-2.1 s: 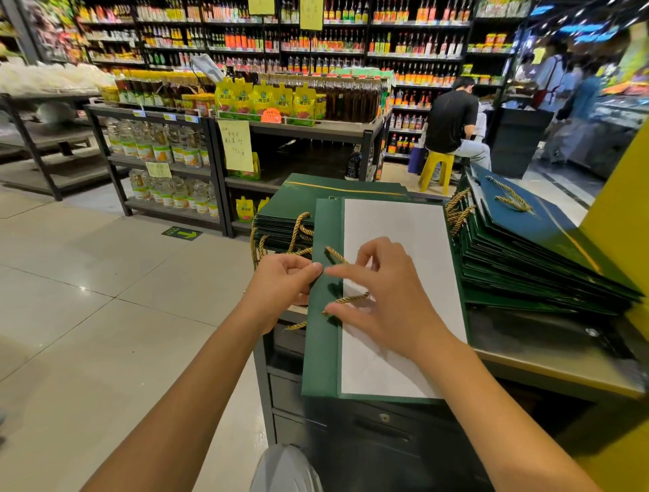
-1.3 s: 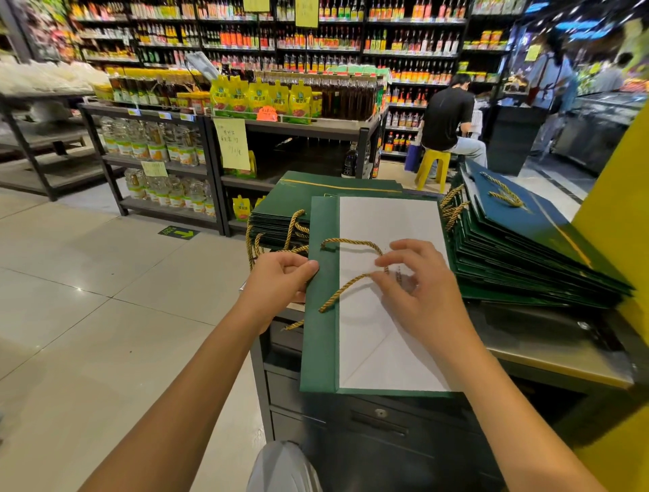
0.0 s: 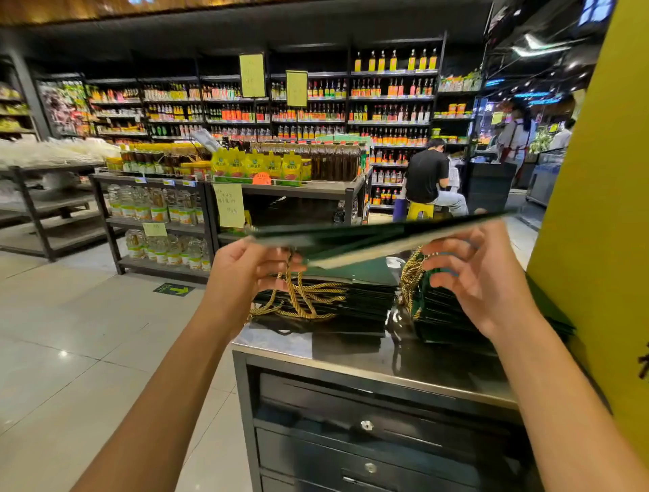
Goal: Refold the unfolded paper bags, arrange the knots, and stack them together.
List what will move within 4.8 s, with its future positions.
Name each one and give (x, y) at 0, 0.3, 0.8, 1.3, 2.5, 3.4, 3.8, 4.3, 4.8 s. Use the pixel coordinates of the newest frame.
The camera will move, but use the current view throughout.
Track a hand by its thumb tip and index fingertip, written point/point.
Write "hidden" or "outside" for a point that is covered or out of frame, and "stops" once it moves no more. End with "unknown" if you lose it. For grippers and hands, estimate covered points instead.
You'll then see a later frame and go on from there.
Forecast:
green paper bag with gold rope handles: (377, 239) (352, 300) (355, 321) (350, 322) (345, 333) (350, 333) (350, 333) (364, 287) (466, 232)
left hand: (269, 240)/(291, 250) (284, 278)/(283, 276) (298, 306)/(300, 312) (297, 314)/(297, 319) (296, 315)/(299, 318) (296, 312)/(299, 317) (293, 310)/(296, 314) (315, 281)/(294, 238) (431, 220)/(413, 203)
right hand: (466, 213)/(434, 235) (408, 287)/(411, 286) (400, 318)/(409, 312) (300, 296)/(307, 284) (299, 365)/(300, 344) (361, 325)/(362, 315) (392, 349)/(404, 322) (400, 295)/(421, 260) (503, 233)/(519, 223)

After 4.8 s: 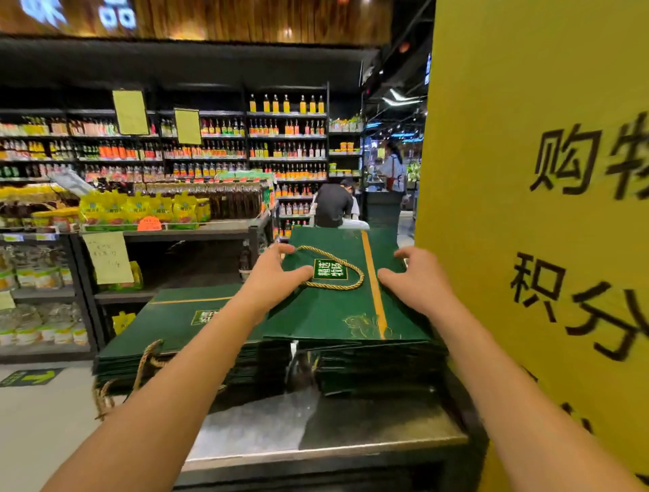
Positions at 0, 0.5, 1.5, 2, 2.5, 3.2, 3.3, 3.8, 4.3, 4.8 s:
green paper bag with gold rope handles: (345, 276) (365, 292) (367, 303) (375, 298) stops
green paper bag with gold rope handles: (203, 319) (203, 319) (203, 319) (203, 319) (216, 317) (206, 303) (204, 299) (213, 315) (218, 340) (219, 340)
left hand: (314, 266)/(296, 248) (354, 270)/(333, 256) (361, 298)/(352, 282) (232, 290)/(233, 294) (125, 339)/(113, 353) (84, 330)/(85, 323) (73, 328)/(75, 319) (51, 379)/(56, 363) (87, 415)/(90, 402) (133, 467)/(140, 444)
right hand: (379, 271)/(392, 258) (395, 287)/(399, 289) (374, 299)/(378, 290) (282, 278)/(294, 289) (250, 326)/(276, 329) (250, 303)/(268, 287) (250, 296)/(266, 280) (275, 342)/(288, 315) (278, 385)/(291, 362) (281, 383)/(294, 363)

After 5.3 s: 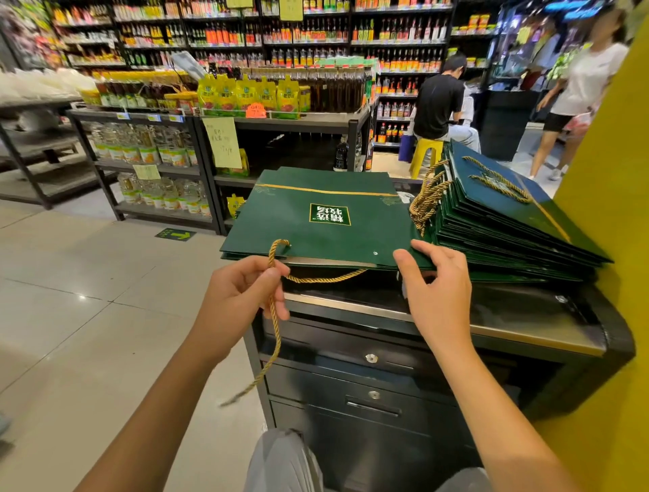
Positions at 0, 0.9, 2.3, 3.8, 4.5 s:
left hand: (274, 270)/(288, 272) (313, 234)/(328, 226) (351, 276)/(359, 261) (360, 271)/(353, 268) (363, 292)/(362, 290)
right hand: (399, 250)/(410, 240) (309, 335)/(312, 328) (369, 259)/(377, 256) (387, 270)/(374, 257) (390, 272)/(378, 259)

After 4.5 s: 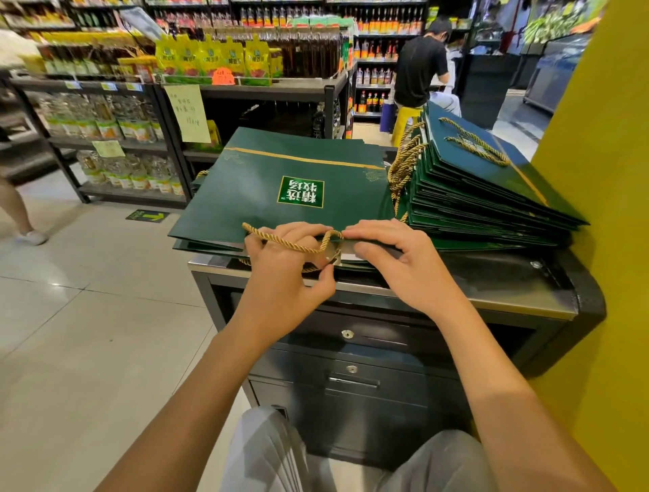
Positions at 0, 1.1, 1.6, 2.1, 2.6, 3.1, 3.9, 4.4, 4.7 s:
green paper bag with gold rope handles: (301, 193) (294, 190) (276, 129) (342, 54) (284, 171) (294, 192) (297, 190) (298, 193) (300, 194)
left hand: (331, 268)/(330, 266) (185, 222)/(196, 220) (181, 186)/(207, 186) (268, 199)/(277, 197) (203, 202)/(211, 186) (221, 216)/(225, 211) (261, 245)/(230, 210) stops
right hand: (361, 245)/(347, 232) (289, 261)/(301, 210) (335, 171)/(297, 110) (395, 101)/(392, 107) (332, 246)/(329, 260) (265, 269)/(272, 237) (289, 245)/(292, 250) (337, 207)/(332, 212) (361, 230)/(354, 232)

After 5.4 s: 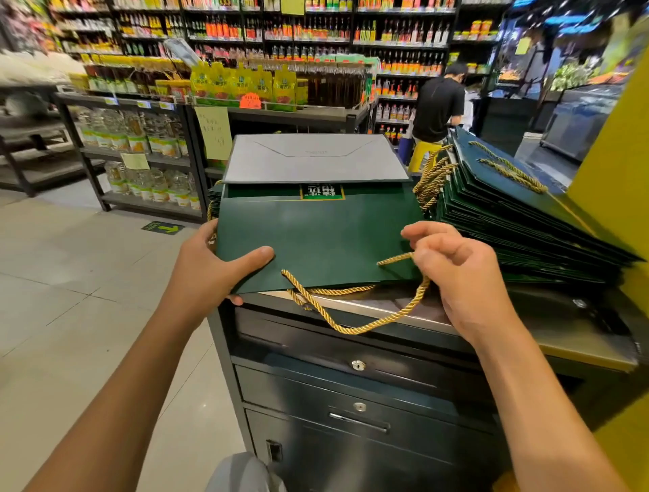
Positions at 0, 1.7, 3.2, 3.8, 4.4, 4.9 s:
green paper bag with gold rope handles: (321, 206) (337, 76) (321, 212) stops
left hand: (270, 252)/(242, 218) (290, 222)/(290, 223) (369, 268)/(369, 253) (351, 218)/(353, 227) (262, 275)/(286, 275) (265, 248)/(274, 253)
right hand: (410, 251)/(407, 265) (413, 111)/(413, 120) (390, 255)/(374, 230) (393, 256)/(373, 235) stops

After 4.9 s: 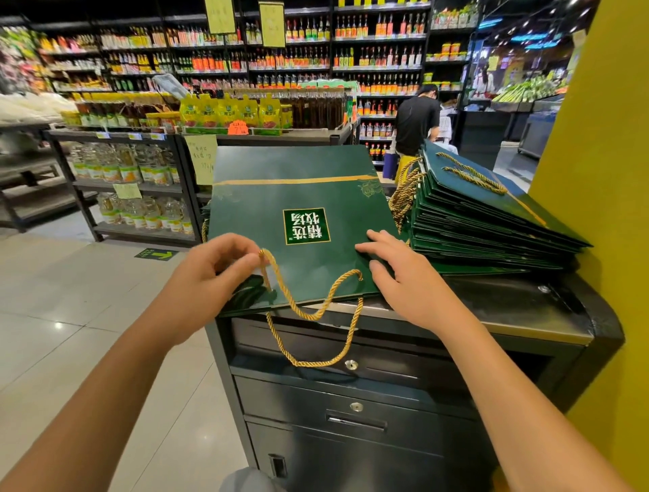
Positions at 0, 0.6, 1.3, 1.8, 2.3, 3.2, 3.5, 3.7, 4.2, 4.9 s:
green paper bag with gold rope handles: (304, 225) (304, 224) (281, 234) (315, 158) (466, 159) (458, 194) (455, 200) (458, 191) (474, 188) (474, 188)
left hand: (257, 257)/(265, 261) (221, 241)/(225, 227) (204, 270)/(186, 229) (220, 181)/(216, 147) (393, 157)/(391, 140) (455, 187)/(451, 170) (453, 193)/(449, 178) (454, 183)/(448, 173) (305, 147)/(300, 154) (227, 195)/(224, 202)
right hand: (374, 260)/(356, 241) (374, 260)/(356, 243) (356, 267)/(362, 232) (392, 184)/(410, 155) (537, 176)/(551, 181) (476, 190)/(491, 181) (473, 196)/(488, 187) (474, 188)/(488, 188) (350, 121)/(355, 139) (324, 201)/(356, 207)

